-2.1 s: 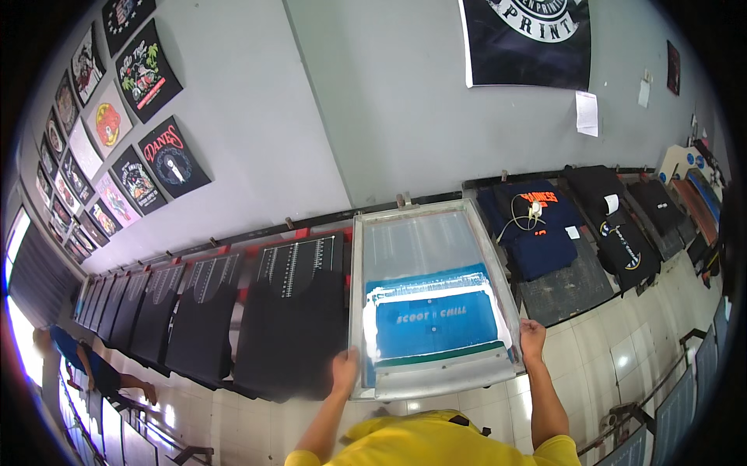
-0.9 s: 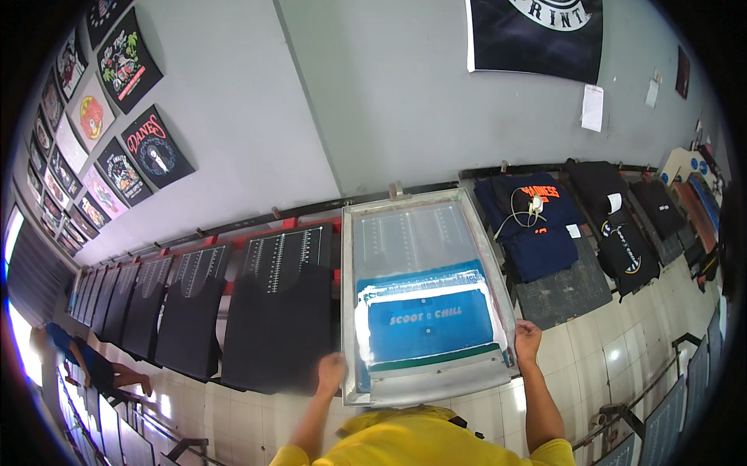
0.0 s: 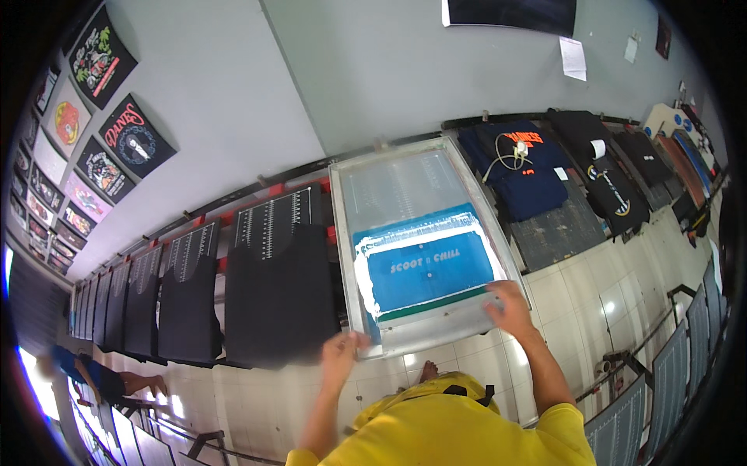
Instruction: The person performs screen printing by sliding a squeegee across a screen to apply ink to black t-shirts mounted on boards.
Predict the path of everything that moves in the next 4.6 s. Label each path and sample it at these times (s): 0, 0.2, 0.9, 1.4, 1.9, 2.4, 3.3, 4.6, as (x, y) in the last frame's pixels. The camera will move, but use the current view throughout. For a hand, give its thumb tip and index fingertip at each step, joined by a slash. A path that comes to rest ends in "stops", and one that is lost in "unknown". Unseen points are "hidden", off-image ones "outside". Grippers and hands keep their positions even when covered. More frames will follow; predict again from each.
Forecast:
metal squeegee with green blade: (438, 323) (445, 320) (438, 294) (416, 235) (416, 237) (422, 254) (427, 232) (452, 319)
left hand: (357, 332)/(365, 334) (407, 364)/(416, 372) (443, 346)/(448, 359) (444, 343)/(449, 357) (447, 345)/(449, 358) (446, 341)/(452, 359) (443, 347)/(454, 348) (444, 352)/(449, 350)
right hand: (491, 301)/(490, 287) (473, 336)/(464, 318) (461, 301)/(457, 285) (434, 239)/(429, 225) (431, 240)/(426, 228) (440, 255)/(433, 244) (449, 237)/(445, 225) (477, 322)/(466, 306)

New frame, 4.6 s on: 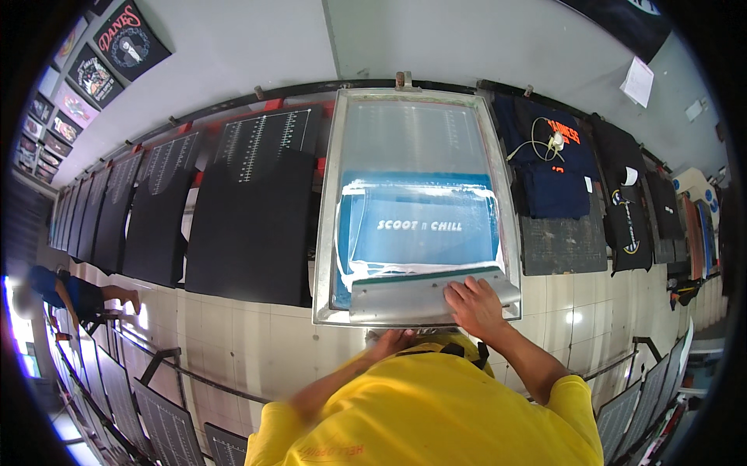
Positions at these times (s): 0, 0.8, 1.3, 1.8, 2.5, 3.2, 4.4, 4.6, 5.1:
metal squeegee with green blade: (430, 297) (424, 278) (421, 303) (420, 301) (420, 301) (419, 302) (416, 263) (415, 226) (414, 284)
left hand: (411, 329)/(416, 326) (407, 328)/(412, 328) (406, 325)/(409, 323) (404, 334)/(400, 338) (311, 287)/(311, 283) (327, 302)/(321, 289) (352, 271)/(363, 256) (350, 231)/(360, 219) (346, 288)/(360, 273)
right hand: (455, 312)/(449, 292) (448, 297)/(446, 277) (424, 336)/(438, 305) (511, 276)/(517, 265) (507, 271)/(505, 265) (497, 292)/(507, 271) (482, 271)/(481, 262) (478, 235)/(478, 225) (482, 293)/(480, 279)

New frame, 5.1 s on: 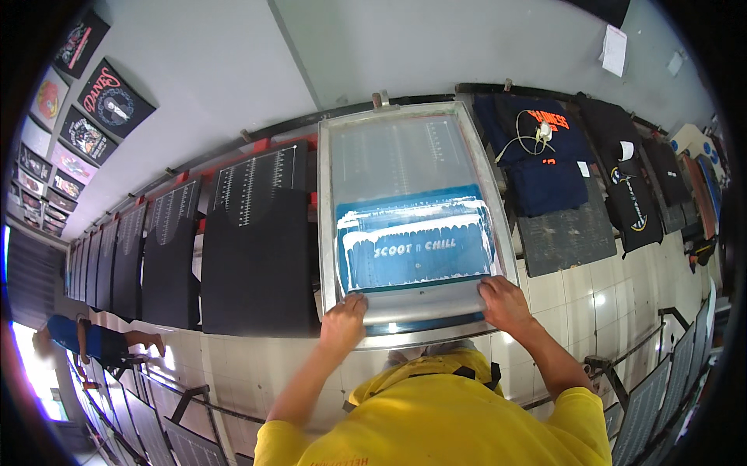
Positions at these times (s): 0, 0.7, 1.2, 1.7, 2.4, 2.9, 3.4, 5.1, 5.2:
metal squeegee with green blade: (421, 303) (412, 242) (421, 300) (413, 236) (415, 273) (414, 257) (416, 281) (416, 221) (416, 219)
left hand: (353, 317)/(364, 301) (346, 259)/(355, 247) (356, 309)/(364, 296) (346, 255)/(353, 242) (349, 288)/(358, 268) (347, 273)/(356, 262) (352, 295)/(360, 281) (425, 342)/(426, 361) (425, 342)/(426, 361)
right hand: (487, 303)/(483, 290) (477, 244)/(476, 237) (488, 297)/(483, 285) (475, 239)/(474, 230) (480, 267)/(478, 260) (480, 255)/(478, 249) (481, 279)/(480, 271) (439, 231)/(439, 218) (439, 229)/(439, 216)

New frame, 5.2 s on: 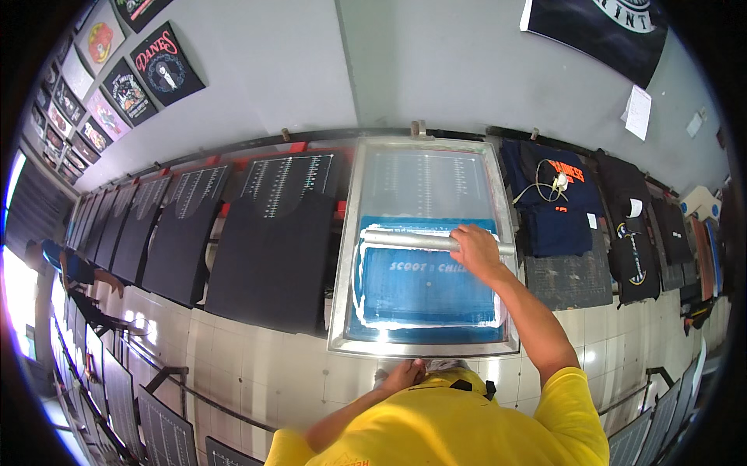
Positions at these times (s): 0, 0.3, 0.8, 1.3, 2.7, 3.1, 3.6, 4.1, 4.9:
metal squeegee with green blade: (433, 242) (431, 239) (432, 298) (430, 318) (426, 259) (425, 299) (427, 270) (431, 291) (427, 336)
left hand: (422, 358)/(419, 377) (422, 357)/(419, 375) (422, 358)/(421, 370) (414, 364)/(409, 366) (368, 262)/(378, 251) (363, 302)/(374, 287) (368, 274)/(378, 262) (367, 297)/(376, 286) (371, 348)/(369, 322)
right hand: (454, 253)/(456, 242) (453, 250)/(454, 239) (453, 314)/(453, 300) (452, 329)/(452, 316) (485, 264)/(483, 260) (488, 306)/(486, 297) (485, 278)/(484, 273) (492, 300)/(492, 294) (478, 350)/(493, 327)

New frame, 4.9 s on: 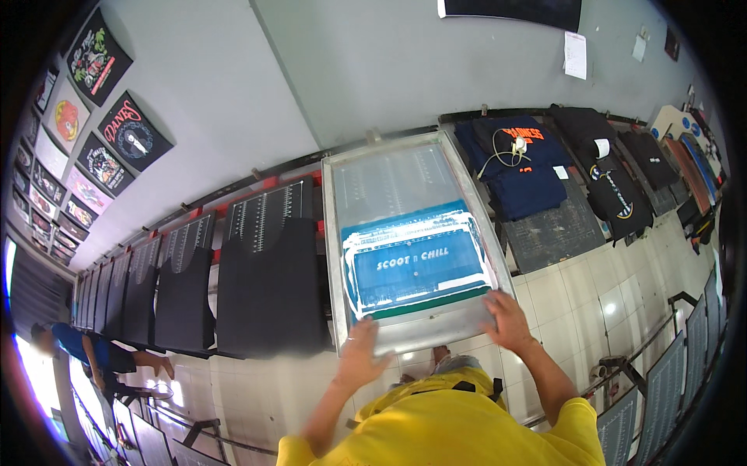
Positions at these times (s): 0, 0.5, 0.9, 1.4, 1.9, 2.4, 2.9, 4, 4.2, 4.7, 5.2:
aluminium printing screen with blue stencil: (407, 235) (410, 235) (407, 236) (375, 245) (284, 307) (264, 314) (250, 301) (251, 269) (250, 273) (248, 253) (245, 272)
metal squeegee with green blade: (430, 324) (433, 322) (431, 326) (404, 343) (333, 397) (329, 388) (321, 370) (339, 336) (337, 341) (333, 323) (333, 337)
left hand: (378, 346)/(369, 322) (333, 316)/(334, 317) (327, 318)/(333, 320) (290, 339)/(296, 341) (233, 418)/(241, 419) (238, 421)/(246, 426) (232, 410)/(241, 410) (264, 414)/(279, 409) (276, 418)/(283, 422) (263, 398)/(278, 398) (257, 416)/(270, 411)
right hand: (482, 323)/(489, 297) (512, 270)/(510, 267) (510, 268)/(506, 276) (491, 280)/(485, 287) (392, 308)/(388, 312) (373, 300)/(374, 300) (355, 273)/(358, 277) (333, 226)/(339, 237) (329, 225)/(333, 234) (330, 218)/(332, 225) (334, 231)/(339, 237)

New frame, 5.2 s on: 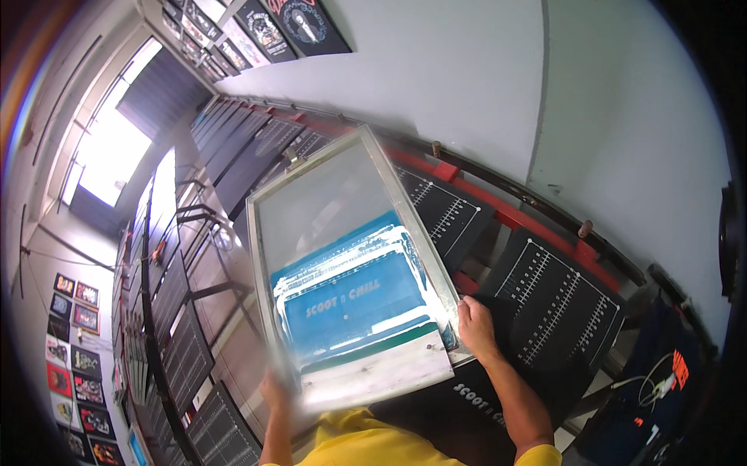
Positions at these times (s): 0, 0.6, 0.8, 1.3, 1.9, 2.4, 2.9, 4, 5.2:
aluminium printing screen with blue stencil: (340, 270) (319, 264) (325, 262) (348, 268) (370, 265) (377, 257) (376, 257) (352, 259) (357, 255)
metal squeegee with green blade: (375, 370) (329, 353) (324, 346) (324, 337) (329, 335) (339, 325) (336, 328) (318, 327) (371, 258)
left hand: (266, 368)/(279, 370) (244, 322)/(253, 333) (248, 304)/(258, 311) (269, 274)/(277, 283) (291, 257)/(294, 266) (301, 254)/(301, 263) (298, 260)/(303, 262) (283, 312)/(286, 319) (313, 333)/(311, 345)
right hand: (460, 300)/(461, 305) (419, 320)/(423, 320) (413, 330)/(415, 332) (402, 361)/(403, 359) (398, 377)/(401, 372) (416, 367)/(419, 364) (413, 371)/(420, 368) (323, 354)/(332, 340) (379, 279)/(382, 270)

